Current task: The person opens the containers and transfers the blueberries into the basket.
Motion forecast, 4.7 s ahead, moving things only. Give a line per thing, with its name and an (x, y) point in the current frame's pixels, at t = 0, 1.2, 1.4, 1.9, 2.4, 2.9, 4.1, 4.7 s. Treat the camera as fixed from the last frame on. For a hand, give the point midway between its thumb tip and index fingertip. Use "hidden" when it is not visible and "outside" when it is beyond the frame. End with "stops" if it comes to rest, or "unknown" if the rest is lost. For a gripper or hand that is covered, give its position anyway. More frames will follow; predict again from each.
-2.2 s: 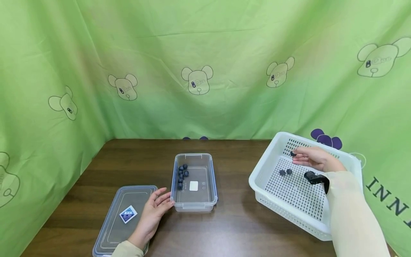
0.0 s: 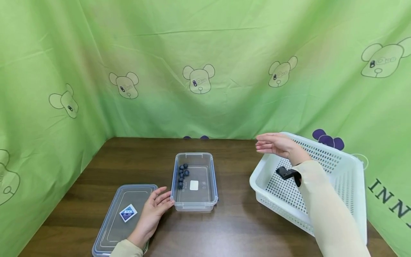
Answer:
blueberry: (186, 173) (186, 173) (186, 173) (186, 173) (186, 173) (187, 165) (217, 143) (255, 140)
right hand: (269, 139) (200, 167) (198, 169) (197, 172) (197, 173) (197, 164) (227, 142) (267, 138)

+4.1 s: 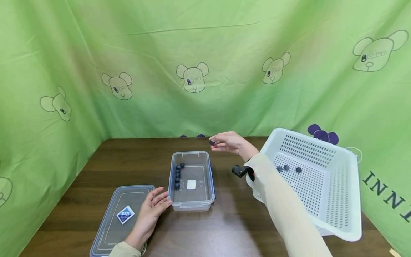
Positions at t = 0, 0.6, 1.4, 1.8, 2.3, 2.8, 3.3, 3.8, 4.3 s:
blueberry: (212, 142) (250, 137) (285, 160) (285, 167) (285, 169) (286, 174) stops
right hand: (222, 141) (262, 135) (295, 159) (295, 166) (294, 165) (294, 156) (279, 136) (248, 138) (222, 152)

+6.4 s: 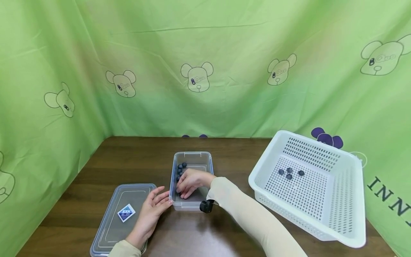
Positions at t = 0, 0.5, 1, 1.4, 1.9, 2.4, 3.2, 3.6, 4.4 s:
blueberry: (178, 188) (178, 187) (180, 184) (185, 173) (197, 161) (210, 156) (249, 148) (272, 147) hidden
right hand: (188, 191) (189, 189) (191, 183) (195, 173) (207, 160) (221, 155) (261, 147) (284, 146) unknown

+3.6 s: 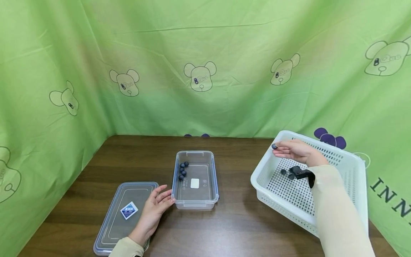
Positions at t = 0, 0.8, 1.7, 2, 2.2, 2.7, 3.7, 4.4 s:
blueberry: (274, 146) hidden (296, 171) stops

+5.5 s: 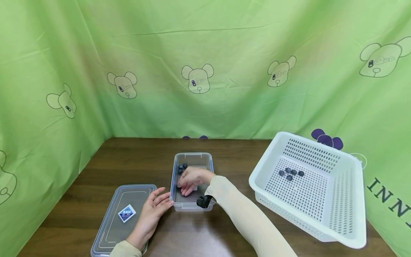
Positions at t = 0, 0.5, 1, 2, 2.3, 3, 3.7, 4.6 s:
blueberry: (179, 184) (178, 182) (181, 174) (203, 156) (216, 153) (249, 149) (282, 154) (300, 178)
right hand: (190, 188) (189, 183) (190, 175) (214, 155) (226, 151) (261, 147) (294, 153) (309, 177)

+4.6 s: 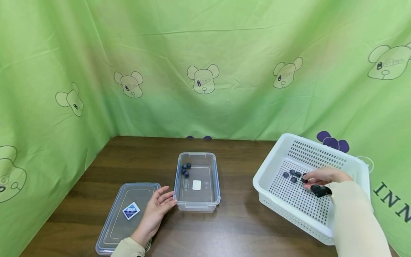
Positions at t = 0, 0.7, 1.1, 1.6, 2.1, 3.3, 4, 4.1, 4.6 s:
right hand: (313, 180) (313, 173) (307, 154) (280, 141) (248, 146) (205, 164) (199, 171) (198, 171) (197, 175)

